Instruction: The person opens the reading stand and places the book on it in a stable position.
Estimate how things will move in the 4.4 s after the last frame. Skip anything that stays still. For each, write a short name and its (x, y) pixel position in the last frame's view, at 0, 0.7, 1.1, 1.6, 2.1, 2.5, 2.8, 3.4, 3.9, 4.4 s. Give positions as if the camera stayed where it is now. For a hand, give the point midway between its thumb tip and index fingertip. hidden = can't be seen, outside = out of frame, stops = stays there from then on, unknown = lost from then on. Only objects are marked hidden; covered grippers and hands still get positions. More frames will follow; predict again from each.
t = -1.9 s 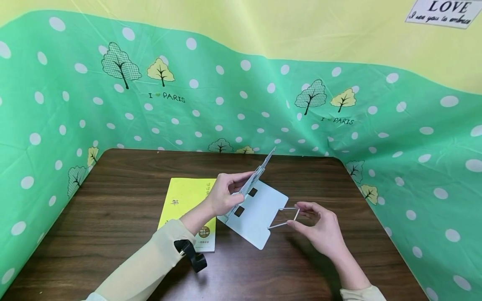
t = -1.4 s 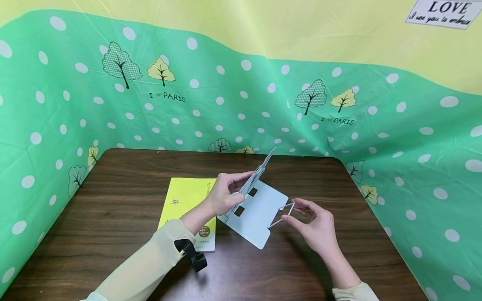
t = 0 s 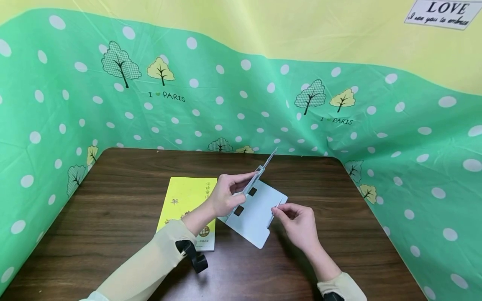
light blue folding reading stand: (251, 201) (254, 201) (256, 199) (258, 199) (260, 202) (262, 202) stops
left hand: (258, 184) (264, 189) (271, 195) (280, 202) (284, 208) (286, 212) (288, 214) (289, 215) (291, 218) unknown

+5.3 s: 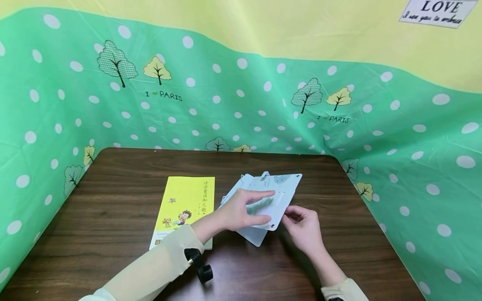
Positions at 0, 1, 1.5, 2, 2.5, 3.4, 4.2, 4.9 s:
left hand: (280, 207) (274, 175) (288, 176) (292, 178) (291, 177) (281, 177) (269, 176) (262, 177)
right hand: (286, 215) (285, 225) (284, 225) (281, 230) (283, 231) (293, 230) (305, 221) (309, 213)

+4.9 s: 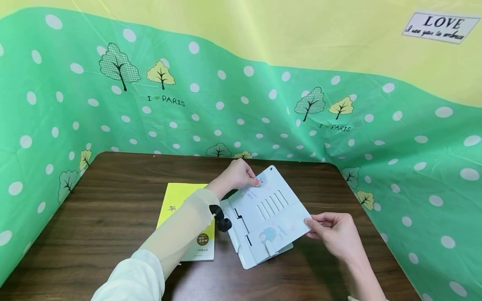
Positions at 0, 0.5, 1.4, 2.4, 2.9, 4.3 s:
left hand: (265, 184) (261, 185) (258, 187) (254, 191) (254, 192) (250, 196)
right hand: (314, 222) (316, 215) (318, 207) (318, 197) (318, 193) (310, 182)

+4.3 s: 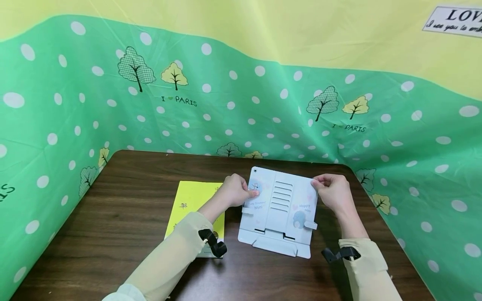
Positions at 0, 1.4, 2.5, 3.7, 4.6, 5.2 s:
left hand: (259, 196) (258, 198) (251, 191) (203, 196) (188, 198) (183, 199)
right hand: (322, 183) (318, 177) (316, 178) (244, 208) (225, 222) (225, 223)

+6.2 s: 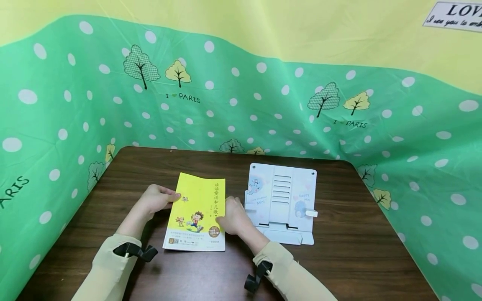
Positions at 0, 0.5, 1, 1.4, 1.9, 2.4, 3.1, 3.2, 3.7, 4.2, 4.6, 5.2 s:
yellow children's book: (197, 211) (196, 209) (194, 209) (193, 209) (192, 206) (195, 203) (197, 191) (198, 189) (205, 183) (218, 177) (229, 172) (246, 169)
left hand: (185, 197) (183, 192) (182, 190) (181, 190) (179, 189) (179, 184) (181, 171) (182, 170) (187, 166) (198, 163) (207, 160) (225, 156)
right hand: (227, 217) (223, 213) (224, 211) (225, 209) (225, 206) (230, 200) (233, 190) (234, 189) (241, 180) (255, 174) (266, 172) (283, 168)

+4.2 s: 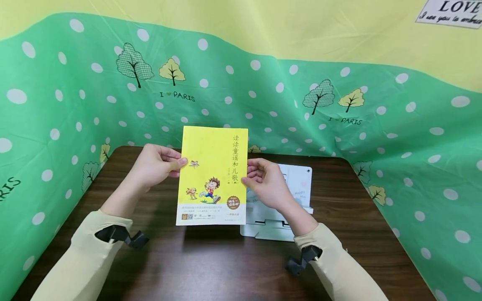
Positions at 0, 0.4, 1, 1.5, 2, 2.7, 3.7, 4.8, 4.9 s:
yellow children's book: (213, 176) (223, 170) (241, 167) (253, 163) (262, 160) (274, 161) (282, 166) (280, 181) (279, 183)
left hand: (193, 162) (202, 158) (219, 155) (231, 153) (241, 152) (254, 153) (264, 158) (263, 170) (263, 171)
right hand: (250, 172) (261, 170) (277, 166) (290, 165) (299, 161) (309, 161) (316, 168) (313, 183) (313, 184)

